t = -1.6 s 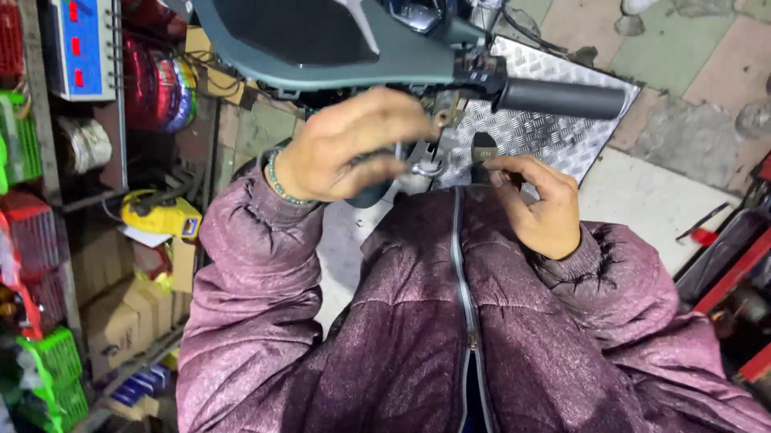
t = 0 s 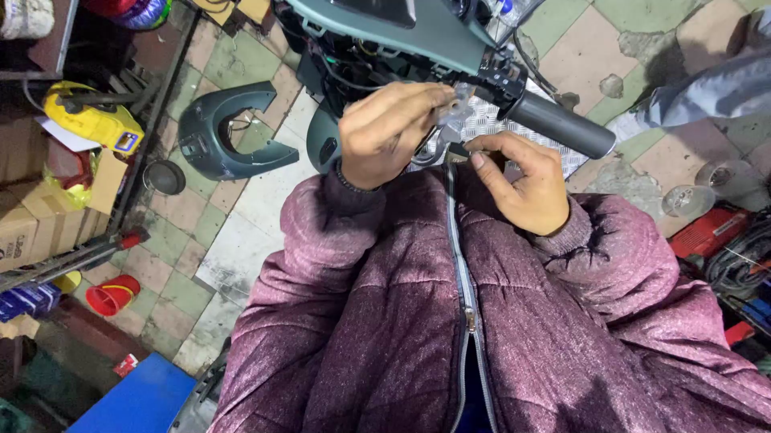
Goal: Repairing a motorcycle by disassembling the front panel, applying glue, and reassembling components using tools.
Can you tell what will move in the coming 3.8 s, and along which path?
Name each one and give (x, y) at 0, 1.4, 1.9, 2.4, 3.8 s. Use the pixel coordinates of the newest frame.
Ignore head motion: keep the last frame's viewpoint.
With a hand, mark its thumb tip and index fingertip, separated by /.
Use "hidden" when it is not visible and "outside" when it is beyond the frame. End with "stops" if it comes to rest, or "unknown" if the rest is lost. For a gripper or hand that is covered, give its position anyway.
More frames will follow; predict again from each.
silver L-shaped hex key: hidden hidden (438, 122) (435, 122) (422, 95)
right hand: (473, 152)/(469, 147) (385, 188)/(385, 175) (406, 184)/(395, 195) (415, 183)/(414, 179) (403, 174)/(399, 156)

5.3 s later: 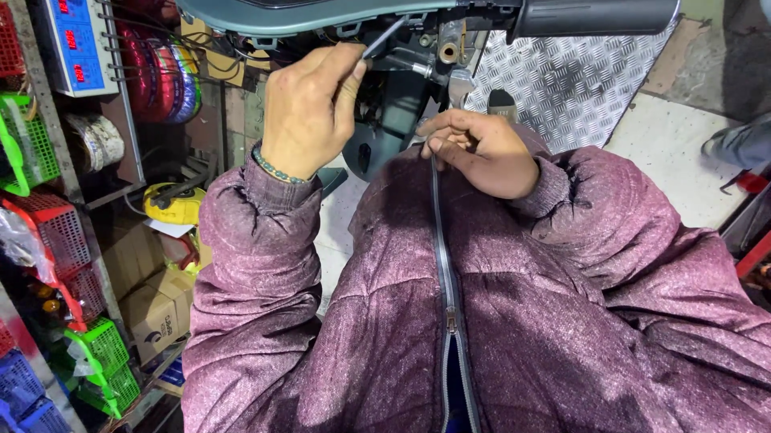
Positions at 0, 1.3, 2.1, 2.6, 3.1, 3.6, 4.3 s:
silver L-shaped hex key: (378, 42) (432, 74) (629, 47) outside outside outside outside
scooter handlebar with teal display housing and black grip: (470, 10) (470, 10) (470, 10) outside outside outside (427, 6)
left hand: (360, 66)/(366, 54) (438, 100)/(442, 117) (409, 65)/(399, 42) (427, 6)/(418, 25) (429, 1)/(418, 13) (428, 1)/(418, 16) (428, 0)/(410, 24)
right hand: (431, 142)/(417, 134) (438, 141)/(432, 148) (565, 60)/(522, 77) outside outside outside outside

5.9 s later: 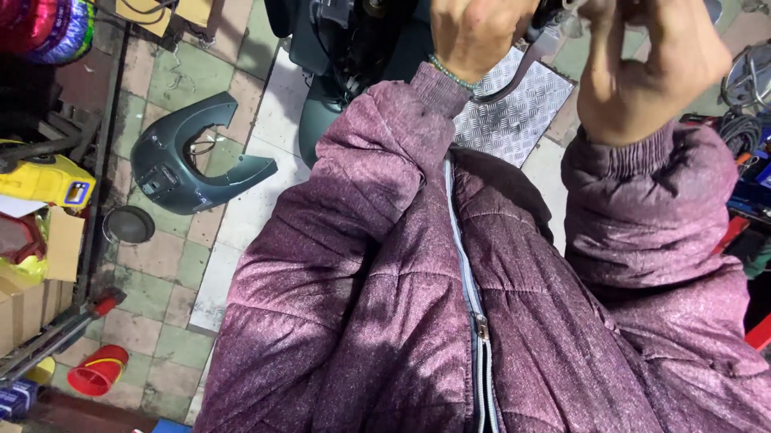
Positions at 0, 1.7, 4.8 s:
scooter handlebar with teal display housing and black grip: (560, 12) hidden (642, 9)
right hand: outside (656, 64)/(708, 17) (629, 34)/outside

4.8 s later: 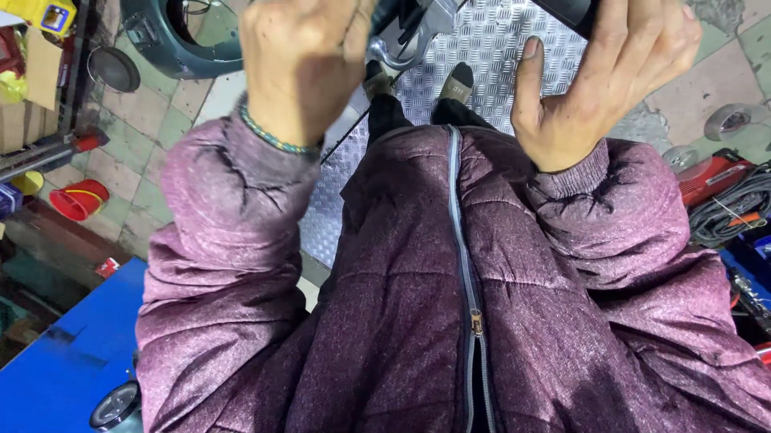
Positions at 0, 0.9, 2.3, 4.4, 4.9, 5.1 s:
silver L-shaped hex key: hidden outside outside hidden (412, 4) (416, 19)
scooter handlebar with teal display housing and black grip: (560, 10) outside outside hidden hidden hidden
left hand: outside/(359, 19) (426, 13)/(406, 29) (421, 41)/outside outside (416, 15)/(397, 20) (424, 30)/(425, 33)

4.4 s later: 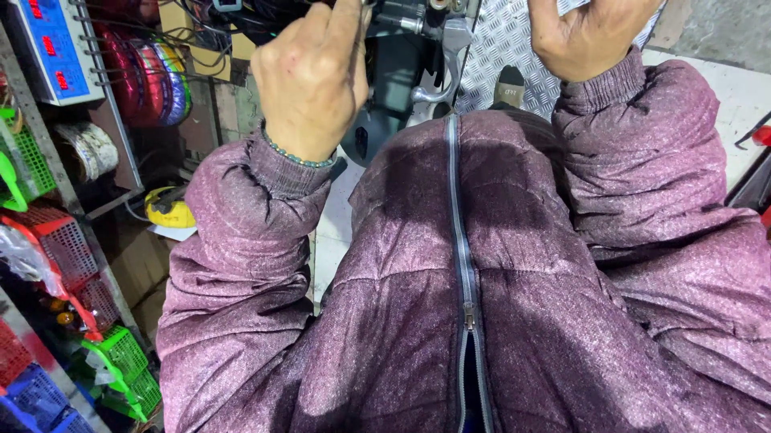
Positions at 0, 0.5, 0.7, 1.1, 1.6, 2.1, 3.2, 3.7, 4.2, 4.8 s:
silver L-shaped hex key: hidden (426, 32) (435, 39) (424, 26) (434, 24) (431, 50) hidden (436, 22) (435, 22) (430, 36)
left hand: (361, 16)/outside (433, 36)/(421, 52) (445, 40)/(448, 44) (440, 46)/(444, 51) (448, 49)/(450, 46) (452, 110)/(450, 91) (337, 29)/outside (453, 37)/(449, 45) (447, 51)/(448, 54) (447, 58)/(454, 49)

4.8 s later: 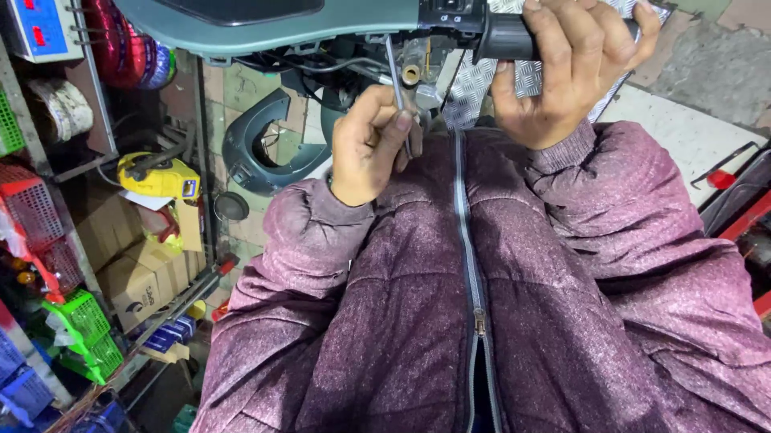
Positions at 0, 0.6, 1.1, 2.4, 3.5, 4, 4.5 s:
silver L-shaped hex key: (398, 90) (397, 79) (402, 84) (404, 101) (331, 58) (346, 54) (339, 41)
left hand: (411, 111)/(417, 106) (404, 112)/(413, 103) (409, 148)/(405, 148) unknown
right hand: (512, 52)/(535, 0) (506, 60)/(532, 6) (411, 136)/(404, 98) (395, 107)/(402, 106) (306, 76)/(298, 66) (314, 78)/(306, 71) (294, 69)/(291, 78)

